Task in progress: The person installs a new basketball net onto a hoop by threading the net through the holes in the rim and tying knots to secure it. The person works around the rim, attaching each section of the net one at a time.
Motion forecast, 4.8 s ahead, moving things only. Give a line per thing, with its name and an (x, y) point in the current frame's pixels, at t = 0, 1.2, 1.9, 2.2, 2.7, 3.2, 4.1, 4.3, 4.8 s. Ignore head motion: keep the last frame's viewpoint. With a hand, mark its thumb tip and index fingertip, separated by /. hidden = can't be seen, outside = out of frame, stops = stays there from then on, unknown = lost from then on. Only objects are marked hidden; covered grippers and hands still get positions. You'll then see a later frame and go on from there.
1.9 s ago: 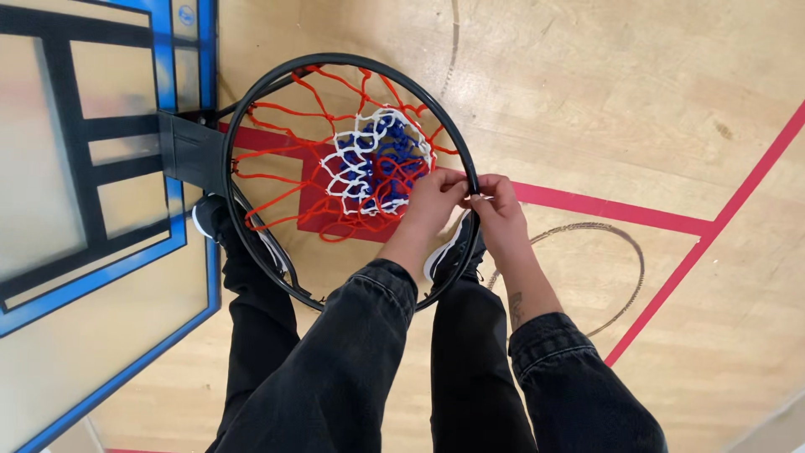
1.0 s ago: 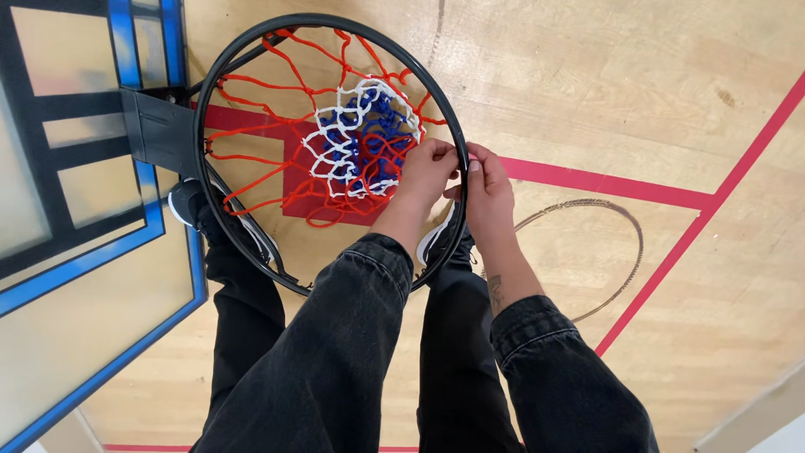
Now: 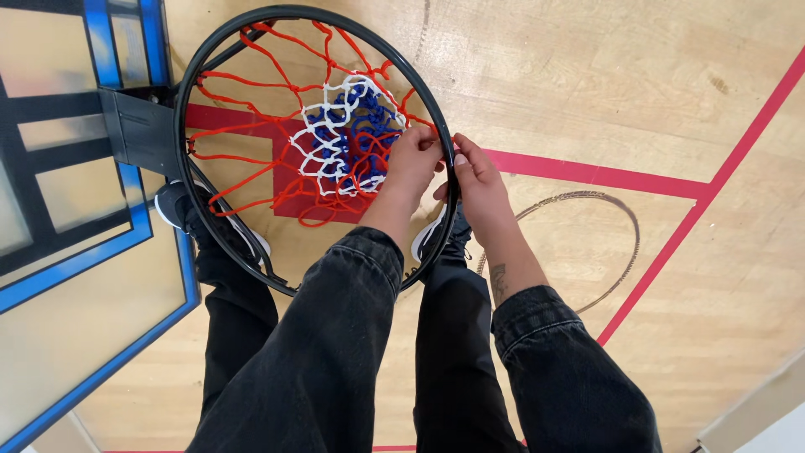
left hand: (448, 138)/(445, 141) (443, 142)/(444, 134) (438, 137)/(442, 134) (432, 138)/(437, 139) (441, 149)/(441, 142) (438, 148)/(438, 145) (435, 154)/(439, 152) stops
right hand: (464, 160)/(460, 140) (458, 143)/(456, 142) (452, 145)/(451, 146) (455, 149)/(450, 142) (462, 153)/(455, 149) (454, 151)/(453, 149) stops

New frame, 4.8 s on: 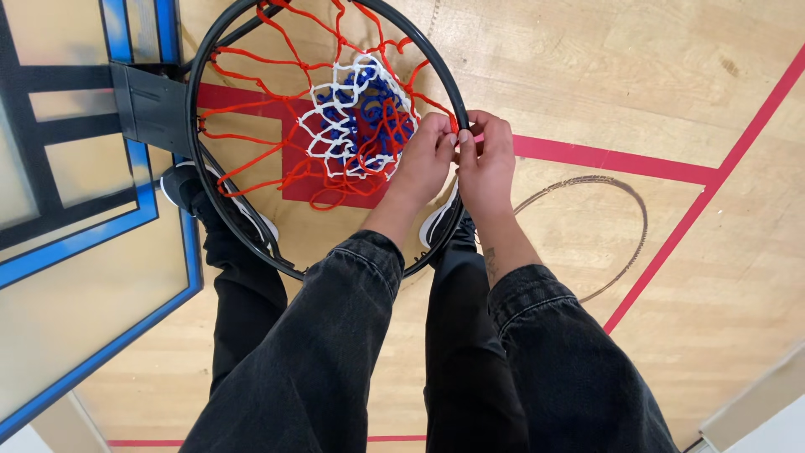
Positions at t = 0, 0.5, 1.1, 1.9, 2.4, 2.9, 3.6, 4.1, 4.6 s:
red, white and blue basketball net: (356, 118) (350, 113) (337, 114) (334, 111) (331, 107) (336, 108) (330, 107) (328, 104) (332, 100)
left hand: (451, 134)/(453, 132) (413, 145)/(417, 140) (404, 151)/(408, 140) (366, 158)/(370, 123) (367, 145)/(360, 123) (354, 144)/(354, 115) (409, 76)/(418, 52) (415, 69)/(427, 49) (418, 73)/(427, 47)
right hand: (471, 130)/(470, 117) (472, 132)/(471, 118) (465, 137)/(473, 118) (456, 137)/(474, 116) (454, 130)/(477, 106) (443, 104)/(461, 68) (431, 63)/(424, 46) (428, 64)/(423, 46) (425, 49)/(425, 45)

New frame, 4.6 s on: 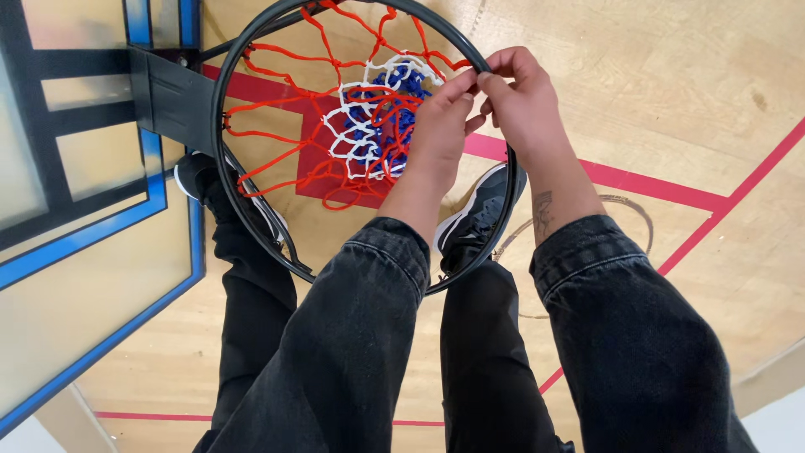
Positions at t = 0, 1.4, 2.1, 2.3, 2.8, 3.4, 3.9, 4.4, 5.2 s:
left hand: (470, 97)/(481, 69) (482, 99)/(505, 83) (466, 72)/(475, 58) (464, 71)/(474, 59) (466, 66)/(471, 54) (464, 70)/(470, 62) (479, 91)/(482, 77) (473, 82)/(477, 94) (473, 88)/(480, 97)
right hand: (486, 78)/(486, 74) (493, 74)/(468, 65) (501, 76)/(480, 66) (498, 77)/(481, 66) (500, 76)/(483, 66) (500, 78)/(487, 68) (501, 76)/(486, 69) stops

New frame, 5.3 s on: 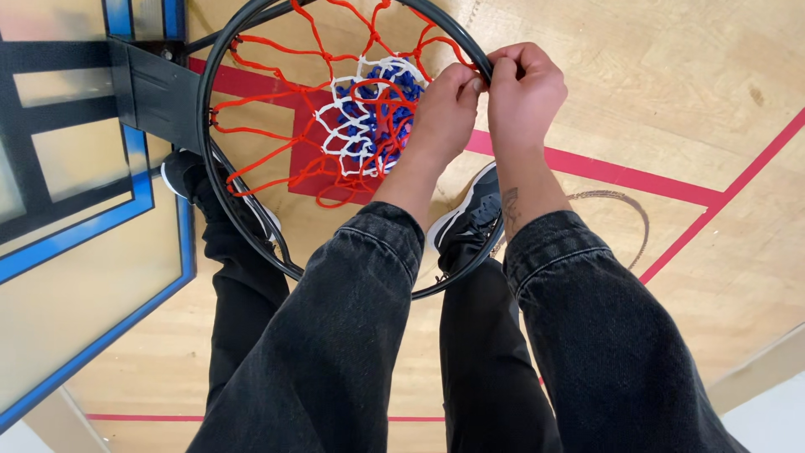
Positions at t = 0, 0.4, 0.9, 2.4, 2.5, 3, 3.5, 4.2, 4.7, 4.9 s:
red, white and blue basketball net: (371, 116) (372, 117) (371, 115) (358, 122) (353, 121) (347, 118) (334, 118) (345, 121) stops
left hand: (474, 83)/(480, 91) (475, 109)/(484, 116) (465, 118)/(459, 110) (364, 152)/(373, 150) (357, 151)/(365, 143) (320, 150)/(323, 140) (265, 185)/(267, 171) (230, 206)/(232, 187) stops
right hand: (511, 70)/(488, 66) (510, 75)/(487, 63) (512, 75)/(491, 62) (450, 116)/(495, 59) (441, 125)/(483, 67) (370, 138)/(386, 90) (273, 184)/(270, 152) (254, 202)/(249, 188) (265, 202)/(245, 188) (257, 196)/(242, 185)

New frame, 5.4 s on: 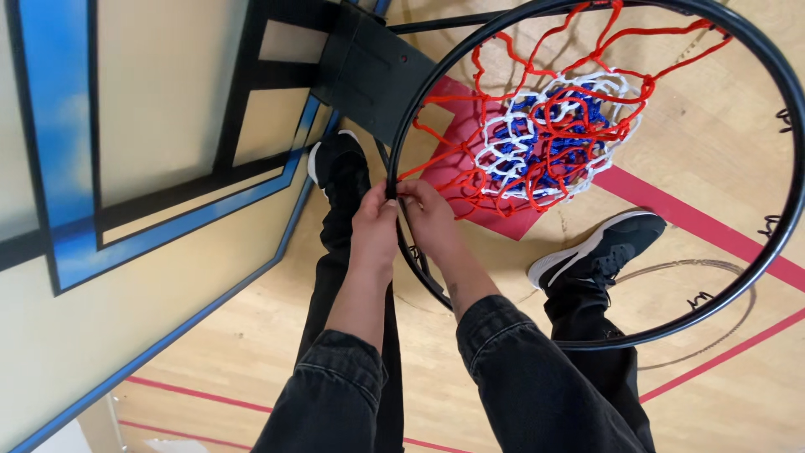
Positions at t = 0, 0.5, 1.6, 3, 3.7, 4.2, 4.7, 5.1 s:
left hand: (393, 197)/(382, 177) (393, 189)/(392, 174) (389, 190)/(385, 178) (399, 187)/(398, 172) (400, 188)/(395, 181) (378, 184)/(386, 173) (380, 187)/(385, 184) (382, 187)/(380, 173)
right hand: (410, 199)/(396, 187) (396, 215)/(397, 188) (381, 215)/(393, 185) (388, 205)/(393, 190) (402, 204)/(405, 190) (399, 199)/(398, 193) stops

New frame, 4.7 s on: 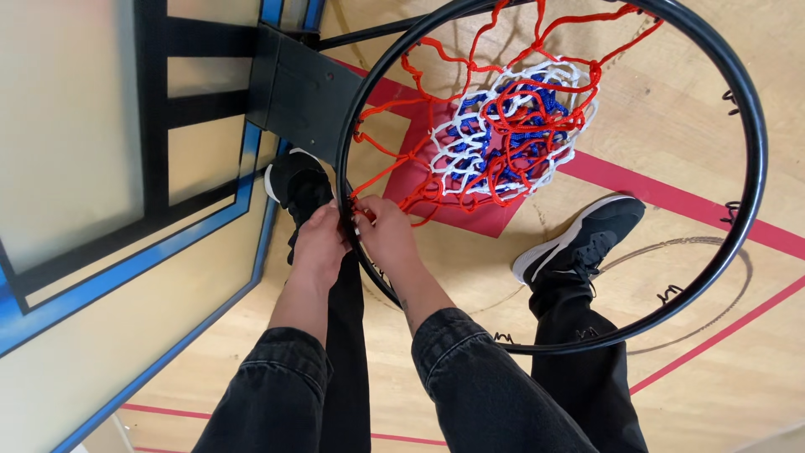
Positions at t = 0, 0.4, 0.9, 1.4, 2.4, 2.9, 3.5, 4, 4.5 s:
left hand: (337, 204)/(345, 199) (338, 204)/(335, 189) (336, 206)/(341, 199) (347, 217)/(335, 199) (354, 194)/(340, 179) (352, 185)/(329, 167) (359, 184)/(351, 142) (360, 189)/(355, 144) (365, 189)/(354, 145)
right hand: (358, 216)/(356, 207) (356, 213)/(357, 208) (361, 215)/(360, 216) (366, 208)/(367, 204) (364, 197)/(365, 198) (361, 176)/(360, 171) (362, 136)/(365, 133) (371, 136)/(370, 128) (369, 140)/(366, 133)

